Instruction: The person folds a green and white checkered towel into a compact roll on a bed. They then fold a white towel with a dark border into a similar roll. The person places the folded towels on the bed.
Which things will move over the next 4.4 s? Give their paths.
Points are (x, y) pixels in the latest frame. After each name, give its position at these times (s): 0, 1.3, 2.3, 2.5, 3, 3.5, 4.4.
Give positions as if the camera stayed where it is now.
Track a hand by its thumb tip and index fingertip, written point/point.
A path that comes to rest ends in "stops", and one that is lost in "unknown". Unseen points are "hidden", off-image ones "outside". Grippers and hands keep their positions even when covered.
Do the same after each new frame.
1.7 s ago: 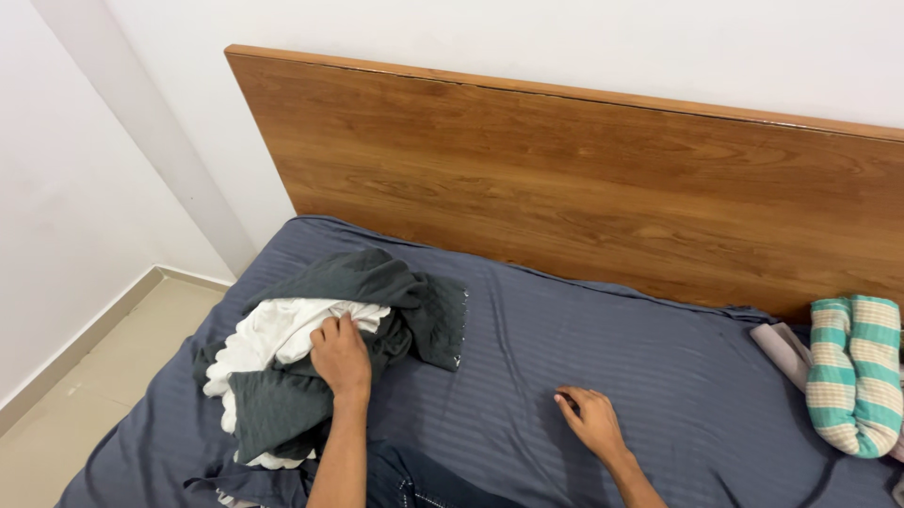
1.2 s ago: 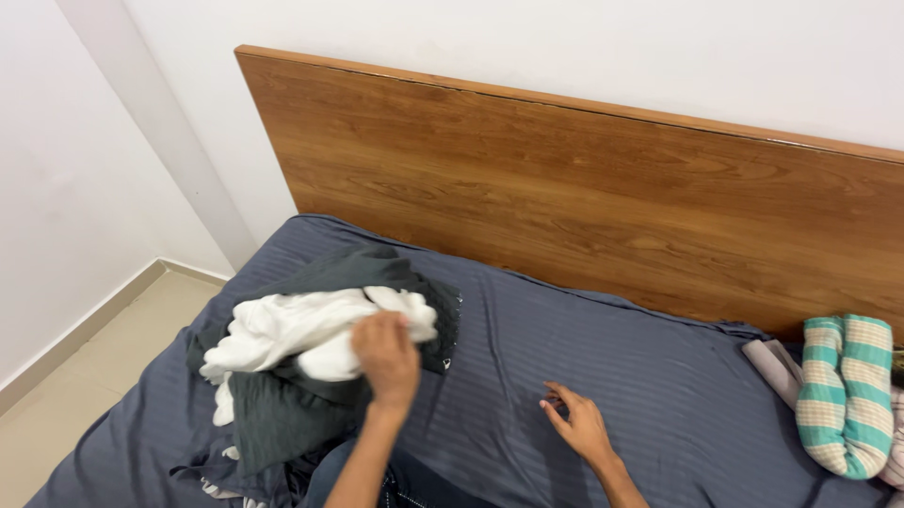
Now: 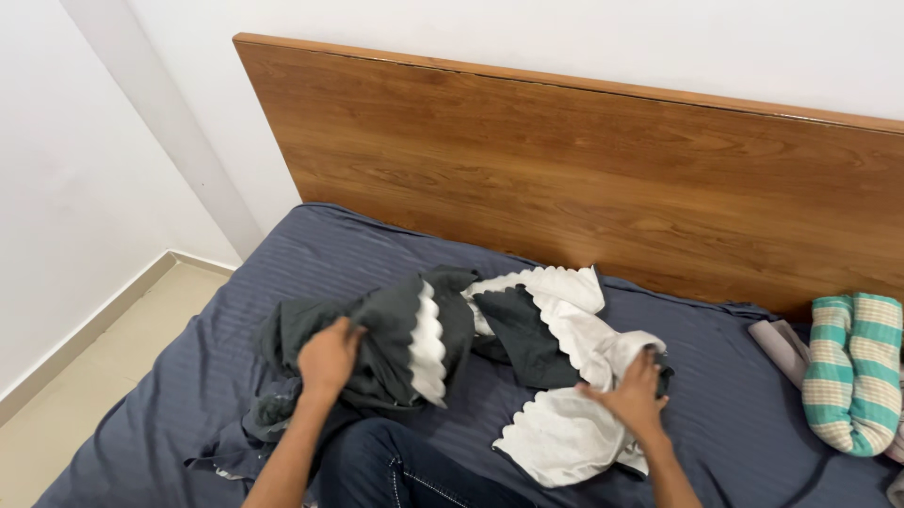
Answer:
white scalloped towel with dark green backing: (586, 402) (394, 248) (405, 252) (520, 242) (640, 360) (634, 373) (634, 373)
white scalloped towel with dark green backing: (530, 310) (530, 310) (530, 310) (530, 310) (462, 306) (356, 256) (328, 291)
large dark green and white quilted cover: (360, 346) (212, 414) (176, 415) (178, 408) (310, 339) stops
left hand: (363, 327)/(347, 332) (364, 401)/(336, 333) (283, 397)/(244, 360) (367, 382)/(350, 339) (439, 347)/(439, 295) (301, 245)/(297, 238) (429, 377)/(426, 354)
right hand: (589, 379)/(641, 352) (450, 299)/(465, 271) (520, 266)/(516, 268) (729, 260)/(706, 239) (654, 373)/(698, 363) (627, 416)/(659, 372) outside

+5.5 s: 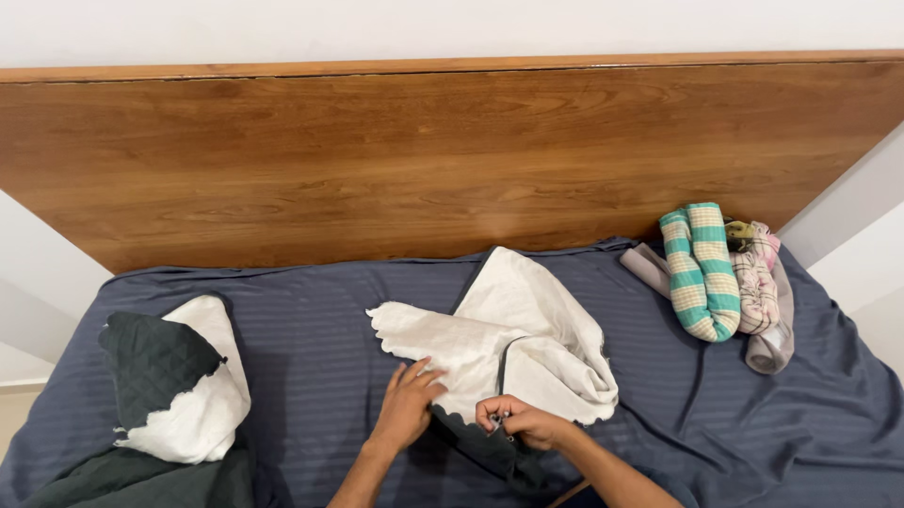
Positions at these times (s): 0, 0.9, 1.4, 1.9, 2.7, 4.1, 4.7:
white scalloped towel with dark green backing: (508, 353) (498, 359) (485, 352) (480, 237) (466, 359) (451, 368) (452, 342)
left hand: (422, 406)/(447, 389) (393, 360)/(402, 350) (324, 330)/(330, 327) (278, 267)/(270, 246) (370, 401)/(361, 399) (404, 402)/(383, 366) (401, 400)/(396, 373)
right hand: (503, 436)/(492, 431) (583, 434)/(571, 411) (582, 380)/(588, 387) (704, 235)/(691, 234) (562, 382)/(560, 364) (549, 396)/(561, 336) (550, 384)/(535, 371)

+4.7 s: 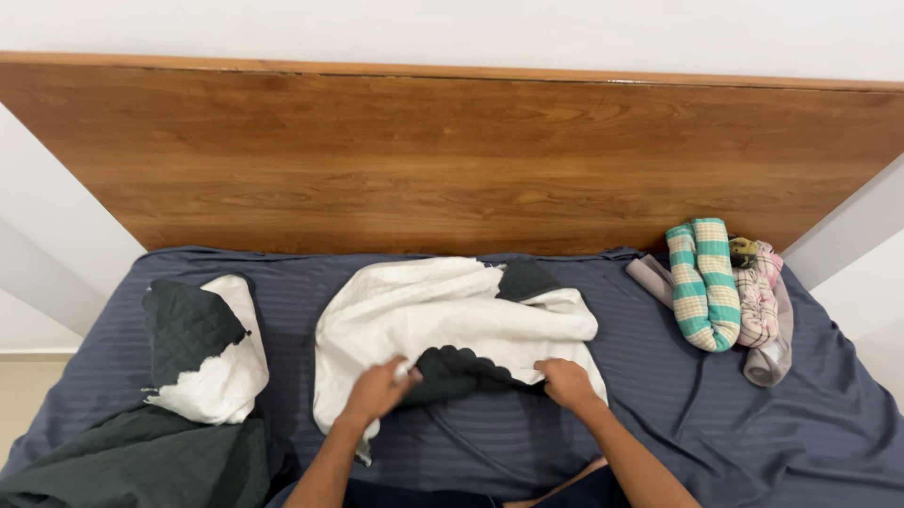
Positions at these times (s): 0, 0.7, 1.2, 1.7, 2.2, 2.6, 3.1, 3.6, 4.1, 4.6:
white scalloped towel with dark green backing: (459, 336) (457, 232) (461, 306) (460, 331) (459, 339) (461, 342) (465, 348) (470, 355) (460, 338) (468, 353)
left hand: (408, 383)/(405, 359) (296, 249)/(302, 234) (325, 371)/(338, 362) (326, 397)/(336, 388) (323, 381)/(337, 362) (330, 393)/(342, 382) (356, 397)/(356, 385) (414, 297)/(401, 282) (336, 239)/(311, 211) (437, 485)/(426, 454)
right hand: (550, 383)/(536, 369) (598, 231)/(593, 206) (570, 362)/(558, 345) (602, 374)/(585, 360) (591, 369)/(572, 355) (585, 368)/(569, 358) (586, 383)/(579, 371) (555, 278)/(586, 263) (559, 279)/(568, 268) (537, 459)/(531, 420)

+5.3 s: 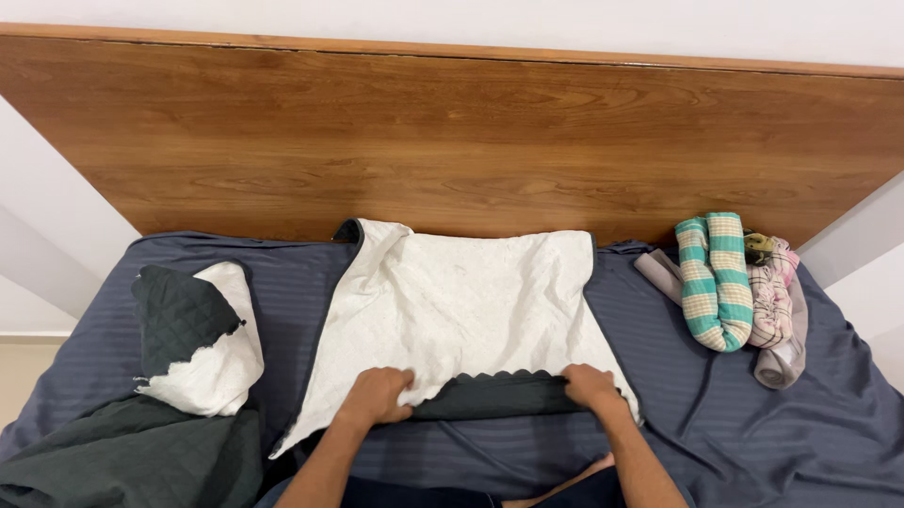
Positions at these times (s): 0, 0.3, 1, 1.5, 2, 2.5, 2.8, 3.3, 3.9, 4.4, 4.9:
white scalloped towel with dark green backing: (466, 325) (465, 324) (468, 306) (468, 323) (466, 301) (475, 257) (469, 312) (471, 316) (473, 306) stops
left hand: (406, 405)/(404, 386) (332, 405)/(337, 395) (284, 344)/(278, 342) (322, 372)/(313, 382) (289, 303)/(294, 302) (302, 320)/(305, 313) (315, 384)/(316, 377) (319, 386)/(318, 377) (318, 370)/(314, 369) (385, 368)/(383, 353) (398, 384)/(404, 379)
right hand: (574, 386)/(564, 380) (600, 388)/(598, 381) (672, 323)/(673, 320) (614, 347)/(618, 353) (652, 292)/(643, 290) (653, 282)/(656, 279) (629, 353)/(633, 350) (532, 357)/(531, 335) (478, 371)/(480, 365) (485, 360)/(491, 356) (614, 367)/(613, 366)

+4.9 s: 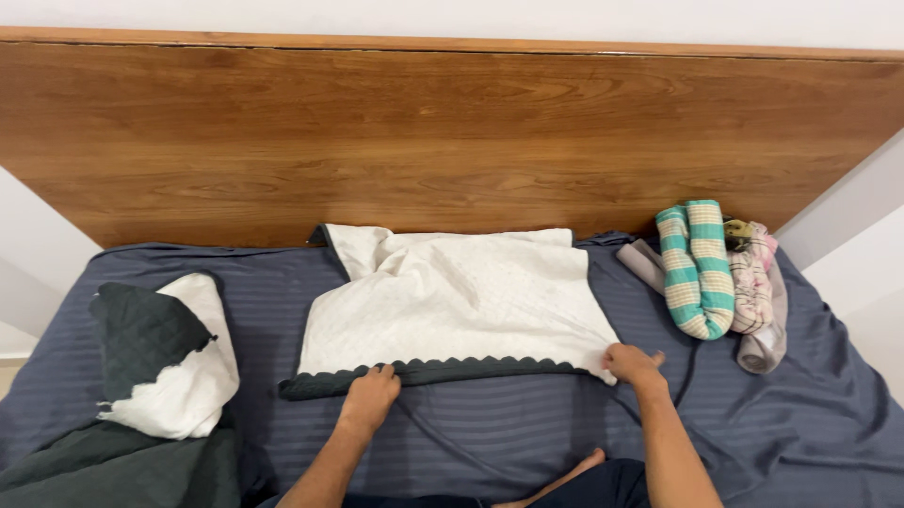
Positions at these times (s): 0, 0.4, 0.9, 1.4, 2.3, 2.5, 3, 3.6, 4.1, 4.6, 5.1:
left hand: (384, 390)/(390, 385) (381, 394)/(387, 387) (380, 392)/(386, 385) (385, 386)/(385, 383) (328, 384)/(317, 382) (318, 379)/(308, 365) (413, 393)/(416, 362) (403, 385)/(404, 379) (413, 386)/(404, 384) (412, 384)/(404, 382) (417, 375)/(409, 373)
right hand: (602, 360)/(601, 359) (609, 370)/(604, 361) (594, 329)/(598, 322) (444, 384)/(427, 374) (439, 367)/(438, 368) (437, 364)/(440, 355) (455, 382)/(444, 367) (503, 365)/(502, 364) (570, 364)/(569, 356) (600, 339)/(596, 330) (461, 382)/(458, 362)

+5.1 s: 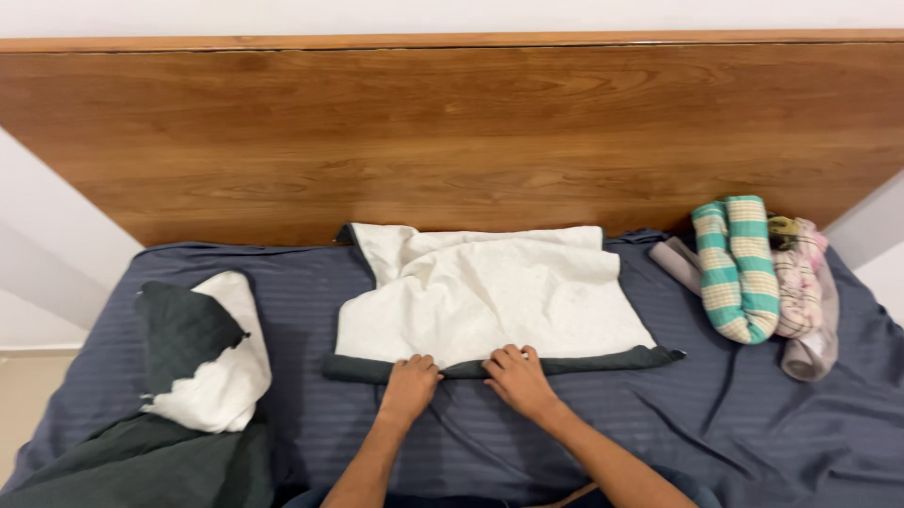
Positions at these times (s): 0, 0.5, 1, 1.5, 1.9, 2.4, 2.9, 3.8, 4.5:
left hand: (441, 376)/(433, 374) (370, 376)/(374, 377) (355, 395)/(348, 396) (436, 406)/(435, 383) (422, 388)/(427, 387) (420, 384)/(423, 387) (412, 399)/(421, 392) (497, 440)/(478, 432) outside
right hand: (486, 384)/(483, 364) (462, 374)/(458, 368) (461, 374)/(465, 368) (469, 375)/(472, 365) (524, 371)/(518, 361) (585, 371)/(574, 357) (601, 379)/(606, 362) (611, 378)/(608, 361) (563, 385)/(575, 351)

